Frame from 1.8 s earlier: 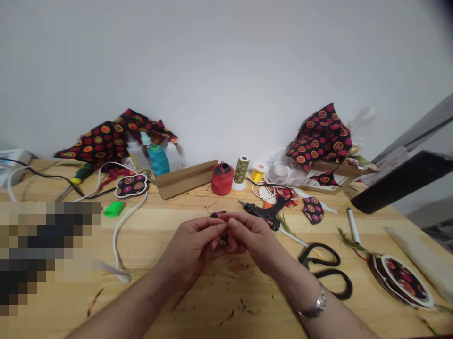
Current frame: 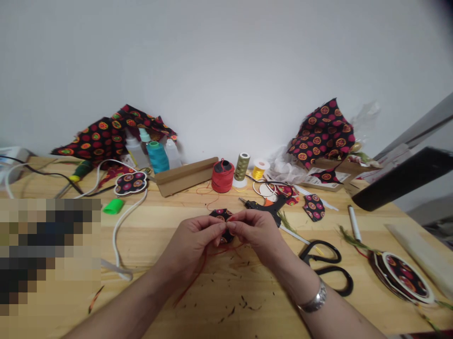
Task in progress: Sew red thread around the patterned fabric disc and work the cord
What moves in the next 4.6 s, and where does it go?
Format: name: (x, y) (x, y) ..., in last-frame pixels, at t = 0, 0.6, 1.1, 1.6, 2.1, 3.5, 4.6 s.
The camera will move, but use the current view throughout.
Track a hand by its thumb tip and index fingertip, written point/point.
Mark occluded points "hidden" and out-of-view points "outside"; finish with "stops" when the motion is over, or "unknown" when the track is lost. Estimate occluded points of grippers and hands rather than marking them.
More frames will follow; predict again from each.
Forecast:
red cord: (227, 223) (230, 223) (232, 221) (236, 224) (237, 223) (233, 226) (233, 229)
left hand: (227, 224)/(228, 232) (229, 225)/(230, 233) (229, 225)/(230, 227) (233, 234)/(237, 233) (233, 239)/(243, 236) (232, 230)/(236, 228) (232, 235)/(233, 238)
right hand: (227, 224)/(229, 224) (229, 223)/(229, 228) (232, 219)/(233, 224) (233, 218)/(235, 221) (237, 212)/(241, 219) (231, 228)/(234, 233) (230, 231)/(234, 232)

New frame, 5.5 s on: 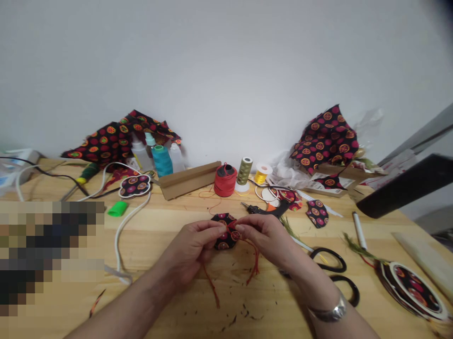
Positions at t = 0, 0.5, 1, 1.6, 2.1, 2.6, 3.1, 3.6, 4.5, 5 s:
left hand: (230, 228)/(229, 232) (232, 230)/(232, 238) (233, 233)/(233, 237) (232, 234)/(234, 237) (232, 233)/(234, 236) (234, 236)/(236, 237) (228, 225)/(229, 226) (225, 223)/(227, 224) (228, 227)/(229, 231) (239, 236)/(238, 236)
right hand: (237, 227)/(231, 232) (231, 228)/(228, 228) (230, 227)/(233, 231) (231, 227)/(233, 232) (232, 230)/(232, 232) (231, 231)/(232, 234) (231, 227)/(228, 234) (227, 239)/(224, 248) (229, 229)/(230, 222) (231, 226)/(233, 229)

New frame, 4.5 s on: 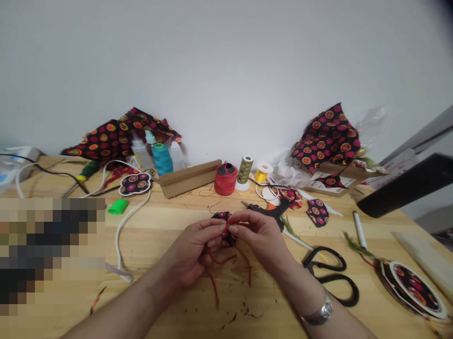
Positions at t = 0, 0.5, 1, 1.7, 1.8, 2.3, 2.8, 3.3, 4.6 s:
red cord: (226, 229) (232, 230) (235, 230) (233, 229) (233, 227) (231, 228) (233, 230) (234, 229) (237, 222)
left hand: (229, 226)/(230, 230) (239, 235)/(238, 234) (235, 234)/(239, 232) (235, 232)/(239, 231) (234, 230)/(238, 231) (233, 227)/(234, 232) (234, 231)/(236, 234) (235, 231)/(237, 232) (229, 224)/(233, 221)
right hand: (229, 228)/(230, 221) (232, 224)/(233, 228) (234, 224)/(235, 227) (232, 224)/(233, 227) (233, 221)/(229, 229) (232, 229)/(229, 226) (232, 226)/(232, 229) (233, 226)/(234, 231) (239, 220)/(238, 223)

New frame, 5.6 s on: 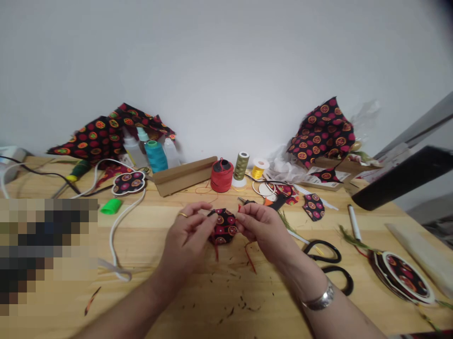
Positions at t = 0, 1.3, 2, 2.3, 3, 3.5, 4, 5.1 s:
red cord: (239, 218) (230, 228) (229, 225) (226, 222) (216, 235) (225, 224) stops
left hand: (215, 216)/(221, 229) (231, 229)/(234, 229) (227, 225)/(229, 225) (223, 219)/(226, 220) (220, 218)/(219, 222) (228, 224)/(230, 226) (231, 230)/(233, 235) (231, 225)/(232, 230)
right hand: (234, 215)/(239, 219) (227, 224)/(231, 227) (231, 217)/(225, 223) (231, 223)/(228, 227) (215, 266)/(218, 265) (226, 221)/(226, 219) (229, 221)/(231, 225) (226, 225)/(225, 225)

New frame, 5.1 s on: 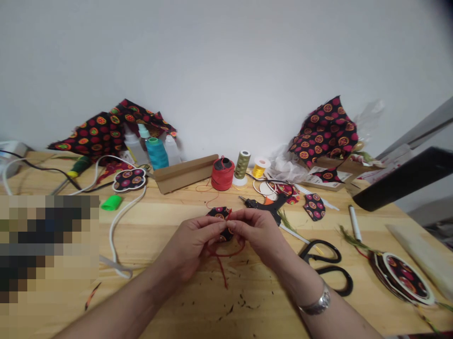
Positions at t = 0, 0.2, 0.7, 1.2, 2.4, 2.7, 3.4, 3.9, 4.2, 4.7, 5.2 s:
red cord: (228, 223) (229, 224) (231, 223) (233, 225) (241, 225) (233, 220) (229, 224) (229, 225) (228, 224) (221, 223) (213, 232)
left hand: (231, 223)/(232, 228) (231, 224)/(230, 232) (231, 224)/(232, 229) (230, 224)/(232, 229) (205, 208)/(211, 221) (226, 219)/(234, 208) (231, 227)/(234, 226) (231, 228)/(233, 227) (228, 222)/(230, 224) (223, 216)/(226, 217) (221, 215)/(220, 218)
right hand: (226, 223)/(226, 223) (227, 222)/(231, 223) (229, 220)/(231, 225) (236, 216)/(235, 221) (240, 211)/(244, 218) (231, 218)/(235, 224) (229, 221)/(233, 225) (227, 221)/(230, 226) (231, 219)/(224, 220) (225, 230)/(222, 236) (218, 252)/(216, 262)

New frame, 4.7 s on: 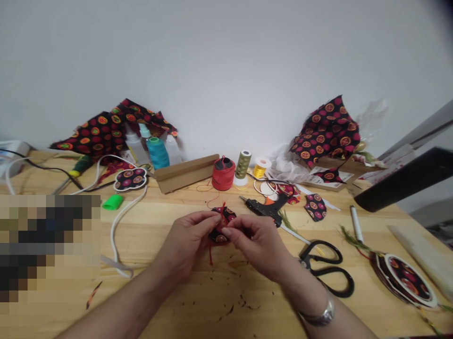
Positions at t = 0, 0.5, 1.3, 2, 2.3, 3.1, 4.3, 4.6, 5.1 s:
red cord: (222, 223) (213, 232) (227, 222) (231, 224) (231, 223) (230, 224) (237, 230) (242, 223) (232, 224)
left hand: (223, 216)/(226, 217) (222, 215)/(220, 218) (232, 225)/(234, 227) (232, 225)/(235, 227) (232, 226)/(234, 226) (232, 225)/(234, 227) (239, 239)/(244, 246) (215, 214)/(221, 221) (229, 223)/(236, 213)
right hand: (225, 230)/(222, 236) (218, 252)/(217, 262) (227, 220)/(229, 223) (230, 218)/(232, 223) (228, 220)/(230, 223) (229, 221)/(233, 227) (240, 210)/(242, 218) (243, 210)/(245, 217) (231, 221)/(234, 227)

